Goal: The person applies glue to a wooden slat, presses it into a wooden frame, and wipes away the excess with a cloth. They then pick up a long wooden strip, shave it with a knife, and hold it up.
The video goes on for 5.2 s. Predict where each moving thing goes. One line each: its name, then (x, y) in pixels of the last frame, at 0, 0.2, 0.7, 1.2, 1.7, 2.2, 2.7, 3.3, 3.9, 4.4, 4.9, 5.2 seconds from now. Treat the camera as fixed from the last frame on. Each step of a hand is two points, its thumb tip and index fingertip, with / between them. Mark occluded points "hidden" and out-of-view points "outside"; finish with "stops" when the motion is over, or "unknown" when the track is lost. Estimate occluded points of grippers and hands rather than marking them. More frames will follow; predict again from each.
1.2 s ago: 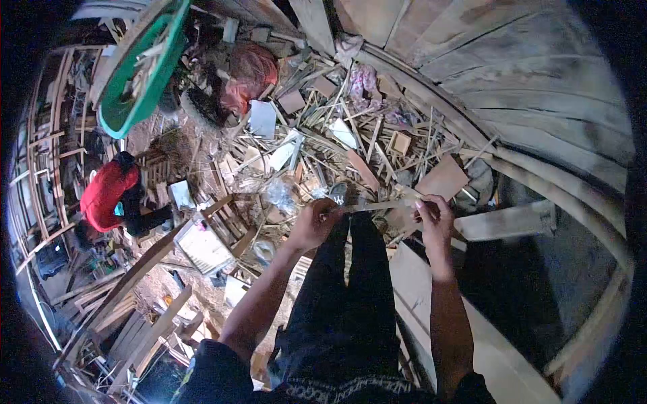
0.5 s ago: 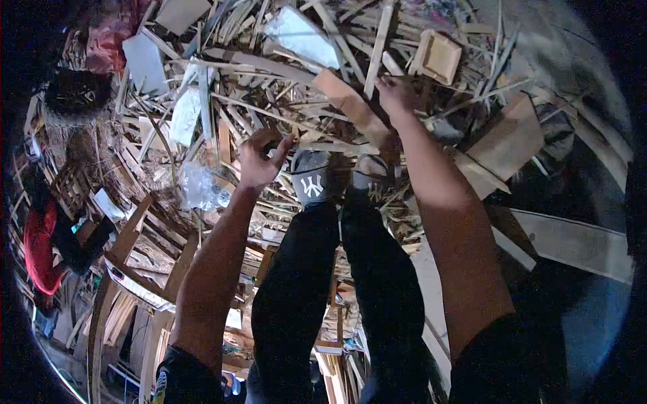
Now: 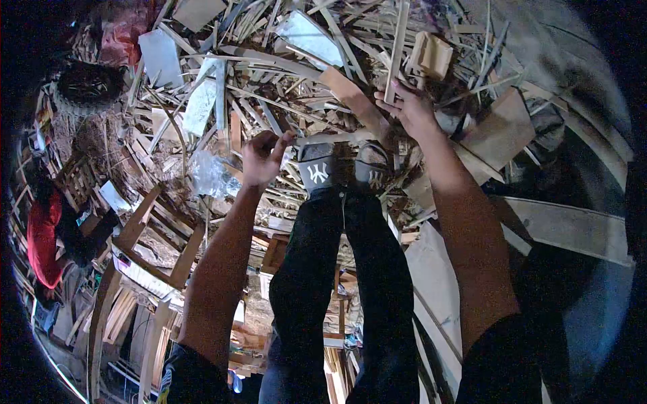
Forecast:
long pale wooden strip: (397, 49) (395, 56) (381, 35) (400, 58) (365, 77) (394, 99) (387, 73) (379, 85) (399, 58) (366, 51) (352, 71) (79, 216)
long-bladed knife: (323, 138) (323, 143) (314, 161) (306, 162) (312, 163) (324, 149) (327, 150) (324, 149) (318, 123) (303, 130) (277, 158) (152, 323)
left hand: (289, 133)/(286, 141) (283, 137)/(277, 146) (257, 149)/(250, 164) (254, 157)/(248, 172) (260, 158)/(254, 169) (272, 154)/(264, 162) (286, 155)/(277, 155) (275, 148)/(275, 148) (260, 122)/(263, 111) (247, 130)/(247, 126) (207, 155)/(217, 149) (105, 304)/(114, 286)
right hand: (393, 78)/(386, 78) (409, 88)/(394, 83) (430, 103)/(386, 114) (407, 116)/(392, 121) (400, 156)/(385, 149) (395, 148)/(386, 142) (387, 142)/(381, 142) (384, 149)/(380, 150) (403, 125)/(401, 123) (384, 125)/(385, 125) (384, 154)/(382, 139) (249, 388)/(213, 306)

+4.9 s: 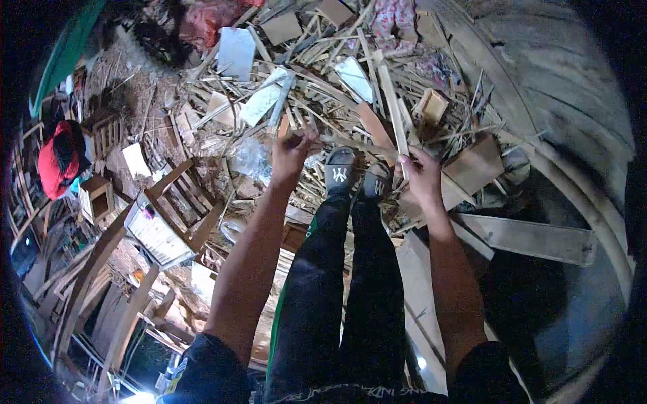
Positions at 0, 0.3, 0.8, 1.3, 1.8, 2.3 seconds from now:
long pale wooden strip: (394, 113) (327, 118) (136, 310) outside hidden outside
long-bladed knife: (351, 144) (300, 190) (186, 363) outside outside outside
left hand: (312, 132)/(315, 131) (238, 185)/(245, 179) (158, 359)/(159, 337) outside/(174, 398) outside outside
right hand: (401, 154)/(401, 148) (384, 184)/(382, 155) (250, 401)/(213, 360) outside unknown

